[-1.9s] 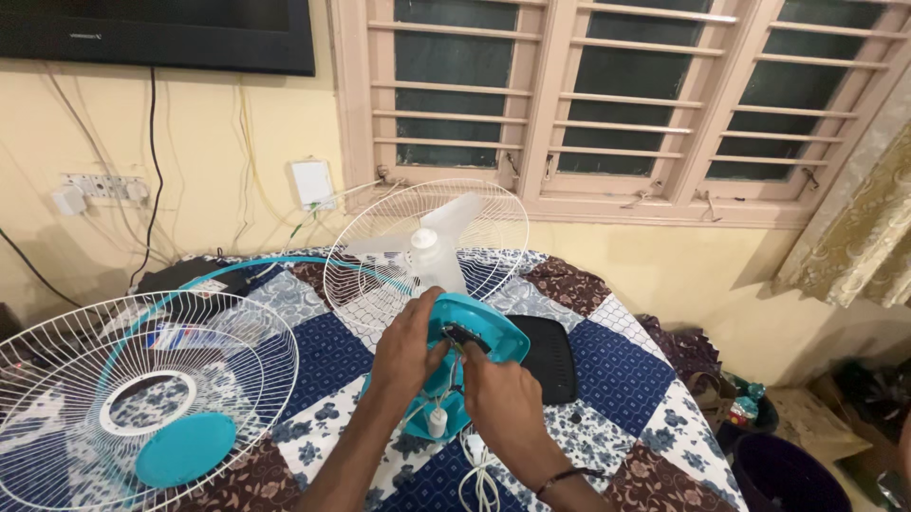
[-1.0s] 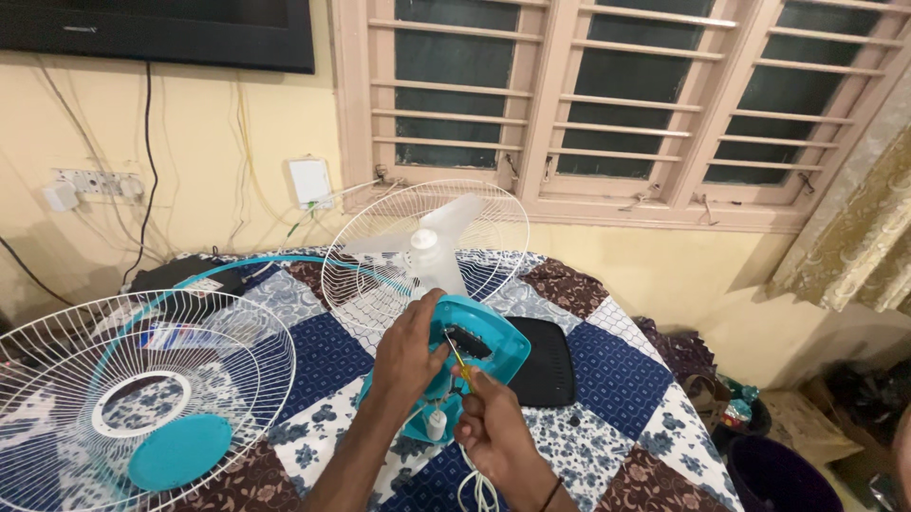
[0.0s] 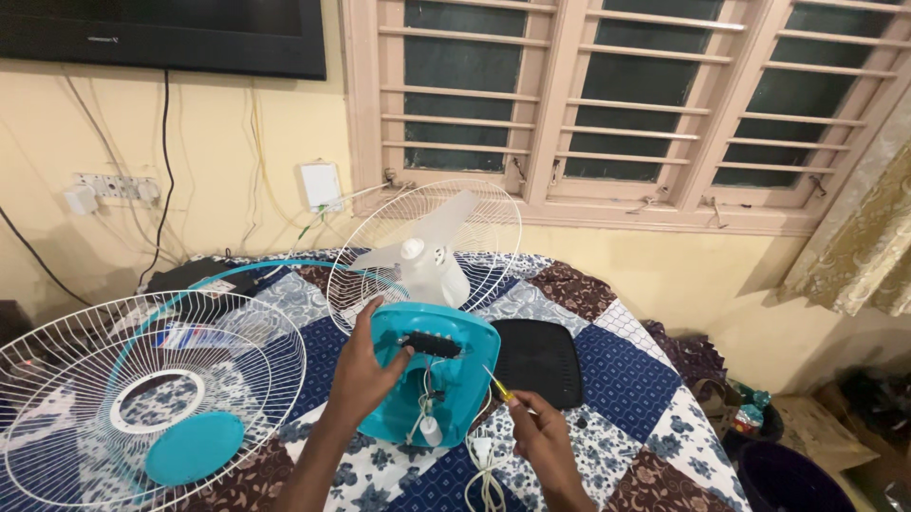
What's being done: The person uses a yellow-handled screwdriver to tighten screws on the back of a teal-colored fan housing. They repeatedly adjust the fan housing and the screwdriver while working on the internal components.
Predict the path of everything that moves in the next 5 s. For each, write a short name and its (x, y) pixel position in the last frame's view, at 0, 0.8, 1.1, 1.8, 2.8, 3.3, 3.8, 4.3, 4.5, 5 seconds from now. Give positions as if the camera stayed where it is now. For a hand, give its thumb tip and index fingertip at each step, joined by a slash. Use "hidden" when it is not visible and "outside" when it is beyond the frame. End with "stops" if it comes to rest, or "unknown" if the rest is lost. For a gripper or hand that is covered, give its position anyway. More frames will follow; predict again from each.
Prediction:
yellow-handled screwdriver: (503, 391) (499, 379) (495, 380) (495, 409) (522, 435) (579, 430) stops
left hand: (411, 350)/(379, 294) (454, 358)/(448, 352) (449, 361)/(446, 349) (445, 368)/(442, 332) (499, 438)/(504, 418) (536, 424)/(541, 408) (553, 431)/(562, 411) (557, 431)/(560, 410) (571, 437)/(571, 420) (568, 422)/(565, 415)
right hand: (512, 400)/(500, 399) (489, 390)/(486, 386) (490, 390)/(487, 385) (486, 411)/(485, 403) (516, 443)/(525, 441) (548, 445)/(547, 439) (603, 440)/(601, 428) (609, 444)/(605, 433) (603, 443)/(602, 435) (593, 448)/(597, 437)

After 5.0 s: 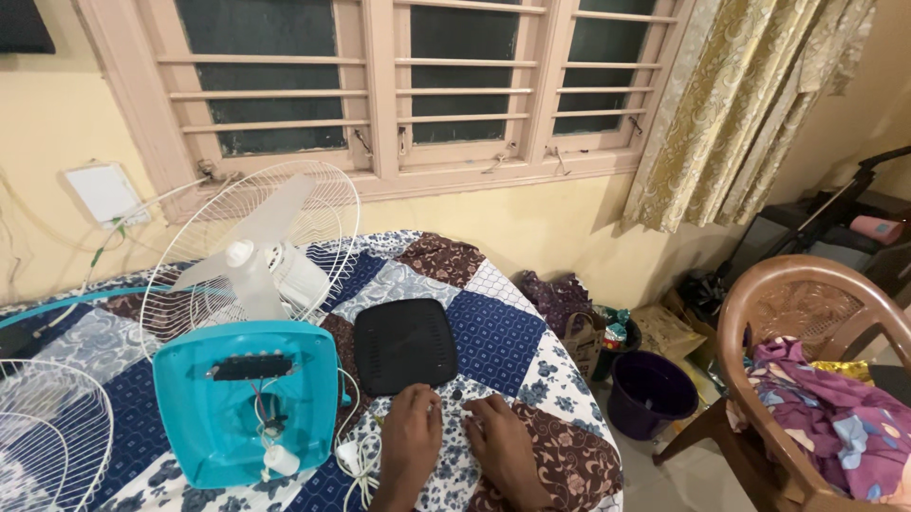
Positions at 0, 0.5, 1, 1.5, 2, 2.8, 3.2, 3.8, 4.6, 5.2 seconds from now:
table fan with teal base housing: (249, 390) (249, 390) (249, 390) (249, 390) (249, 390) (249, 390) (247, 403) (269, 399) (259, 398) (252, 394)
small metal screw: hidden (399, 399) (405, 387) (408, 378) (399, 392) (399, 404) (361, 422) (319, 413) (308, 402) (303, 381)
left hand: (437, 405)/(434, 399) (394, 393)/(399, 394) (402, 383)/(401, 383) (406, 375)/(406, 377) (398, 384)/(396, 391) (308, 413)/(308, 389) (211, 393)/(185, 360) (260, 400)/(247, 315) (280, 388)/(265, 326) (270, 385)/(261, 323)
right hand: (465, 424)/(468, 411) (483, 399)/(481, 394) (471, 390)/(469, 384) (454, 376)/(452, 366) (408, 400)/(402, 385) (399, 404)/(399, 400) (363, 420)/(361, 416) (322, 414)/(319, 411) (310, 402)/(307, 399) (306, 378)/(305, 375)

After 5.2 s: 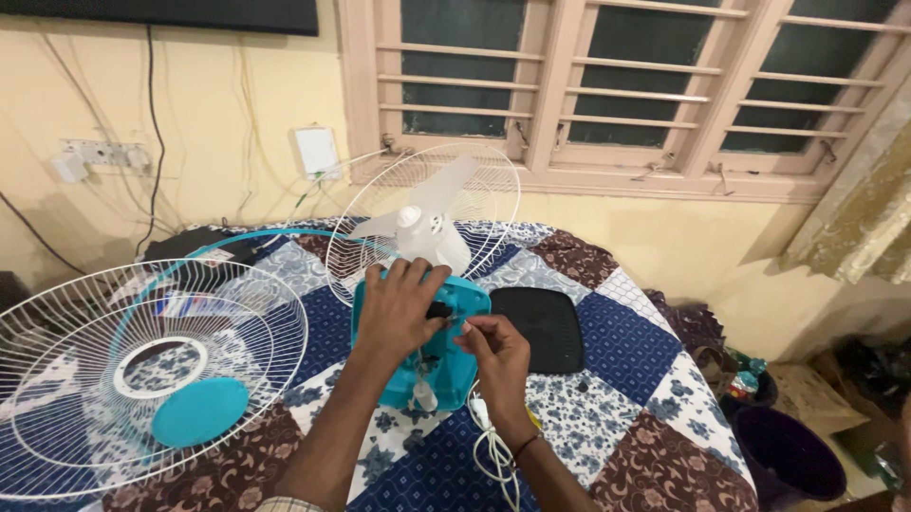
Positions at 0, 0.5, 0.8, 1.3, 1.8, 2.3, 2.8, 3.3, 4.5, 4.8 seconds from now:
right hand: (468, 326)/(466, 323) (467, 332)/(465, 328) (463, 328)/(458, 326) (459, 325)/(455, 319) (454, 324)/(455, 321) stops

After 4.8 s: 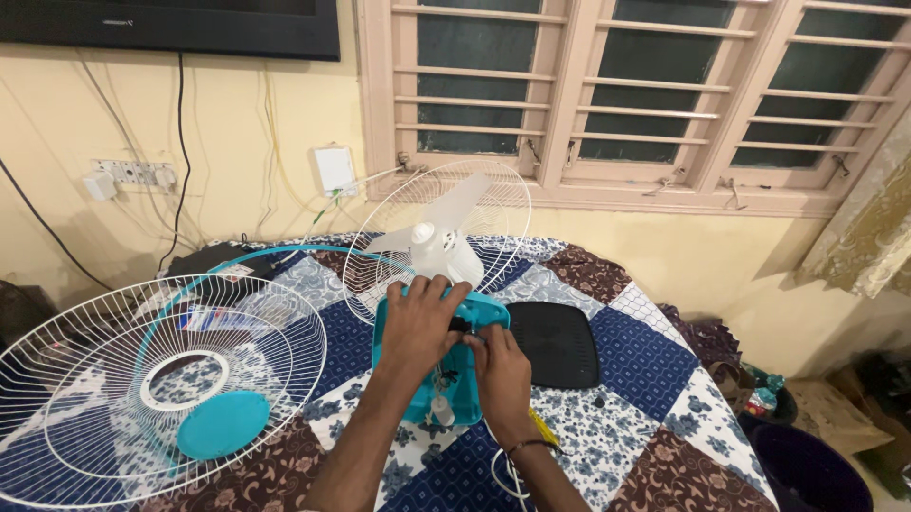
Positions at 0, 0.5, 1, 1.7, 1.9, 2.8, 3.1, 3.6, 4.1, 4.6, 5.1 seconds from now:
yellow-handled screwdriver: (541, 425) (541, 425) (541, 425) (541, 425) (541, 425) (541, 425) (541, 425) (542, 414) (562, 399) (550, 391) (546, 396)
left hand: (461, 337)/(467, 284) (465, 341)/(468, 285) (462, 340)/(467, 286) (461, 342)/(467, 287) (463, 343)/(467, 286) (468, 355)/(467, 286) (471, 353)/(467, 286) (473, 352)/(465, 285) (467, 349)/(468, 284) stops
right hand: (469, 338)/(480, 338) (475, 340)/(473, 331) (476, 347)/(486, 337) (476, 342)/(475, 339) (474, 344)/(478, 336) (573, 384)/(575, 381) (535, 407)/(546, 392) (531, 419)/(539, 400) (555, 403)/(555, 398) (542, 402)/(548, 386) (538, 402)/(539, 390)

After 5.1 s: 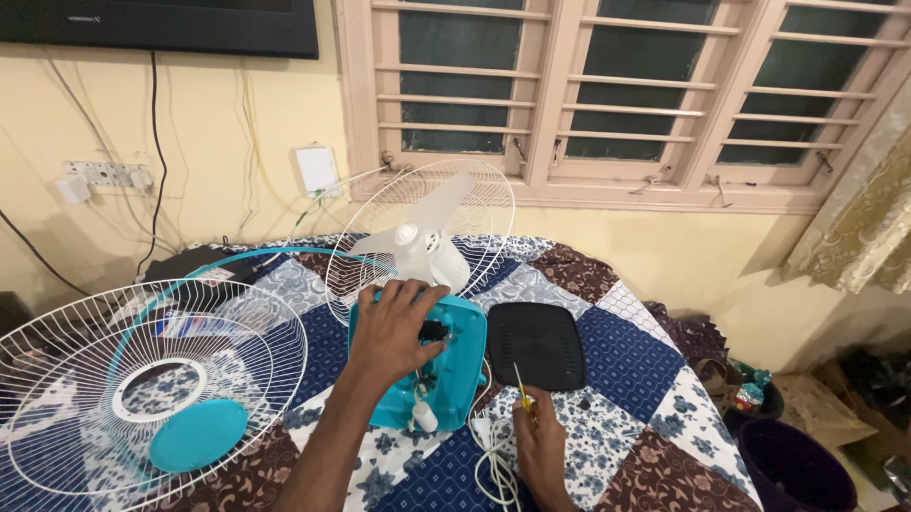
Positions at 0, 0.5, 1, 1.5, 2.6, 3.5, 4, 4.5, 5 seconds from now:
yellow-handled screwdriver: (525, 400) (491, 373) (472, 370) (470, 369) (480, 368) (475, 368) (463, 362) (472, 372) (473, 371)
right hand: (520, 404)/(521, 392) (488, 381)/(490, 379) (473, 385)/(468, 353) (472, 384)/(467, 354) (476, 373)/(483, 369) (473, 385)/(484, 378) (464, 381)/(469, 367) (483, 373)/(474, 367) (486, 373)/(471, 375)

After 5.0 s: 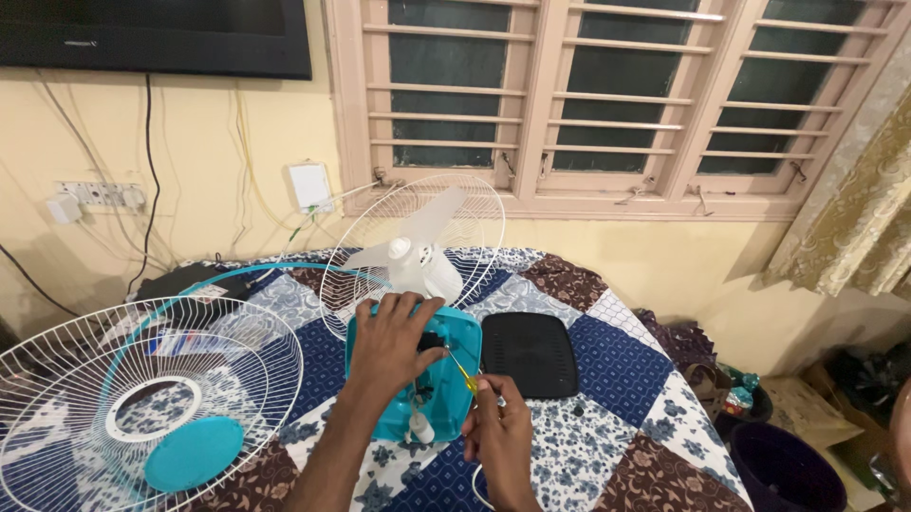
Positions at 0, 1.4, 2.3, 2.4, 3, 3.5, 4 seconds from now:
left hand: (447, 357)/(440, 300) (423, 363)/(409, 314) (417, 367)/(399, 333) (424, 360)/(404, 317) (433, 354)/(413, 304) stops
right hand: (482, 383)/(468, 385) (475, 383)/(482, 386) (484, 396)/(486, 375) (486, 400)/(483, 373) (477, 402)/(478, 372) (475, 397)/(477, 370) (473, 395)/(474, 369)

